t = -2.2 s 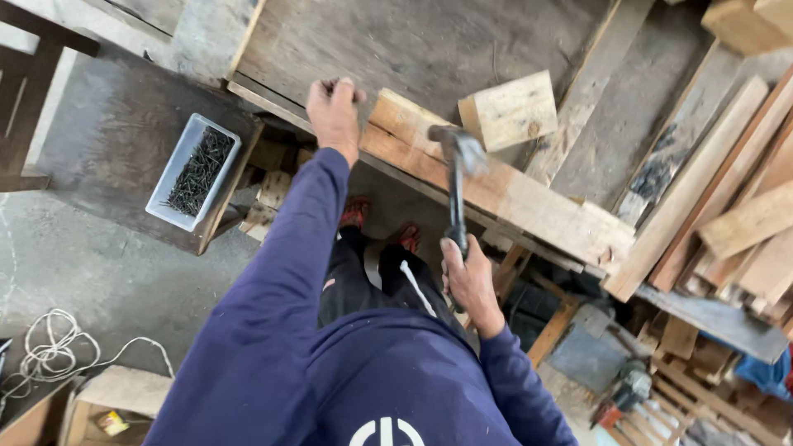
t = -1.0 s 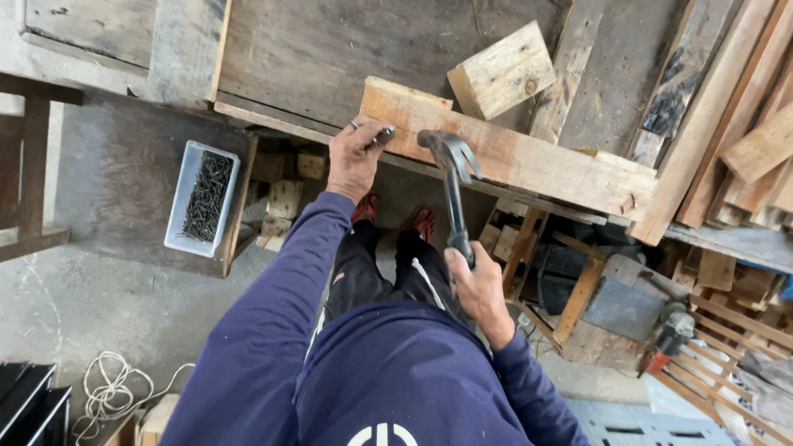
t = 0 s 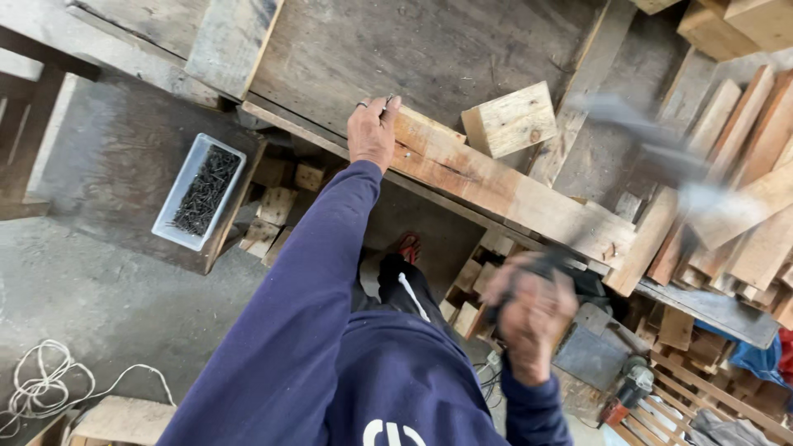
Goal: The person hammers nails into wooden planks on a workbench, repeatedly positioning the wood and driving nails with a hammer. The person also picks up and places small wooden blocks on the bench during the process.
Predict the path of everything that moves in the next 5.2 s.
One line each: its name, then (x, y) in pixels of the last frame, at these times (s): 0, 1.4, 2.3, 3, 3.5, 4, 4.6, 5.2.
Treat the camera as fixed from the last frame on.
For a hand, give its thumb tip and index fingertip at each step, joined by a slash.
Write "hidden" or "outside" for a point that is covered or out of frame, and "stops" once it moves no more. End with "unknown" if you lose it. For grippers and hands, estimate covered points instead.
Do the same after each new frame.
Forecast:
claw hammer with black grip: (607, 204) (440, 212) (497, 229) (469, 224) (473, 230) (501, 225) (614, 297) (509, 197)
few dark nails: (384, 109) (384, 108) (358, 104) (390, 135) (436, 133) (442, 143) (428, 85) (427, 84)
left hand: (400, 90)/(391, 91) (399, 91)/(395, 87) (373, 104)/(364, 92) (396, 125)/(395, 127) (450, 143)/(448, 137) (454, 148)/(451, 139) (436, 83)/(438, 80) (434, 76)/(439, 75)
right hand: (527, 283)/(510, 269) (451, 250)/(458, 252) (481, 262)/(470, 274) (452, 271)/(447, 279) (452, 273)/(449, 282) (464, 269)/(460, 269) (526, 274)/(510, 266) (505, 236)/(502, 248)

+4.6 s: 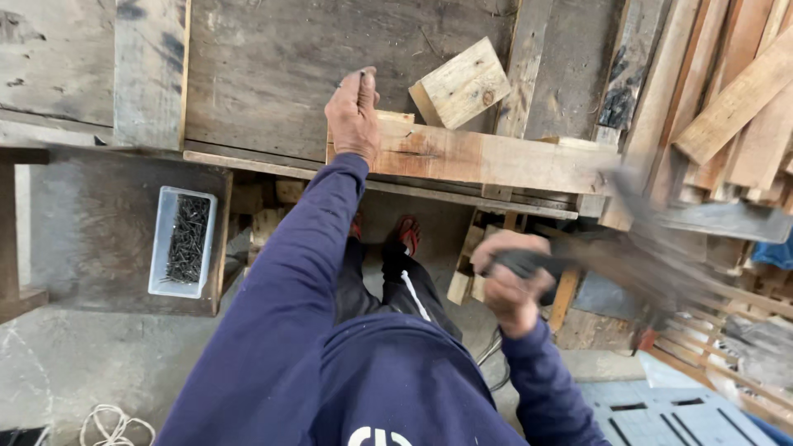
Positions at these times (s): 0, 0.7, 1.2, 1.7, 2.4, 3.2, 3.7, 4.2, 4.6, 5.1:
claw hammer with black grip: (595, 258) (477, 171) (455, 175) (447, 185) (443, 202) (431, 214) (450, 209) (459, 211) (690, 296) (702, 293)
few dark nails: (364, 79) (362, 79) (350, 79) (352, 76) (379, 145) (388, 154) hidden hidden hidden hidden
left hand: (371, 75)/(373, 70) (366, 69)/(372, 65) (356, 63)/(354, 70) (359, 64)/(362, 73) (395, 154)/(391, 149) (403, 162)/(401, 152) (340, 79)/(328, 92) (343, 77)/(334, 89) (343, 78)/(332, 90) (341, 79)/(326, 90)
right hand: (503, 256)/(488, 248) (483, 212)/(484, 222) (458, 210)/(456, 222) (450, 220)/(452, 229) (440, 255)/(440, 261) (431, 266)/(439, 274) (456, 263)/(459, 275) (472, 262)/(471, 268) (570, 270)/(560, 262) (592, 256)/(581, 246)

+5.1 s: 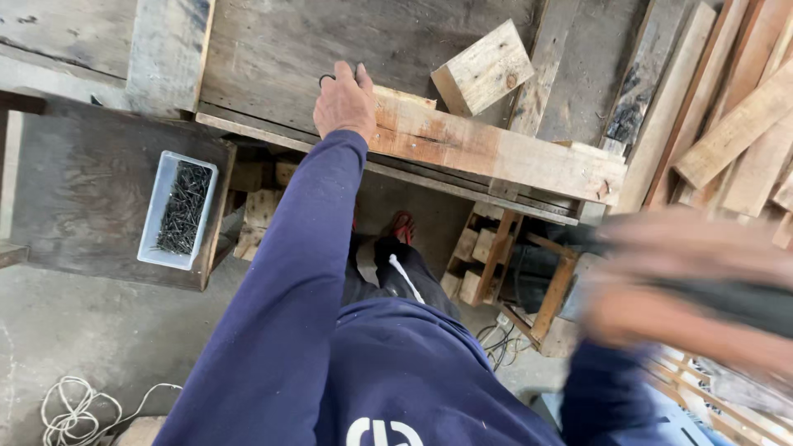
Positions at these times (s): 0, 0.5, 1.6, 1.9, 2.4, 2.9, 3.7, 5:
claw hammer with black grip: (706, 295) (426, 198) (629, 164) (628, 180) stops
reddish wooden plank with end blocks: (481, 149) (479, 146) (458, 152) (446, 157) (442, 168) (439, 169) (443, 165) (458, 162)
pale knotted wooden block: (483, 68) (483, 68) (483, 68) (483, 68) (483, 68) (476, 110) (477, 127) (474, 142)
left hand: (363, 60)/(346, 70) (353, 67)/(338, 75) (417, 161)/(419, 183) (399, 158)/(396, 180) (424, 199)/(413, 191) (426, 187)/(430, 168) (439, 190)/(424, 168) (438, 195)/(436, 122)
right hand: (601, 253)/(590, 244) (428, 246)/(427, 256) (594, 166)/(603, 149) (580, 183)/(585, 165) (555, 102)/(564, 79) (479, 92)/(480, 74) (495, 129)/(485, 109) (498, 248)/(499, 238)

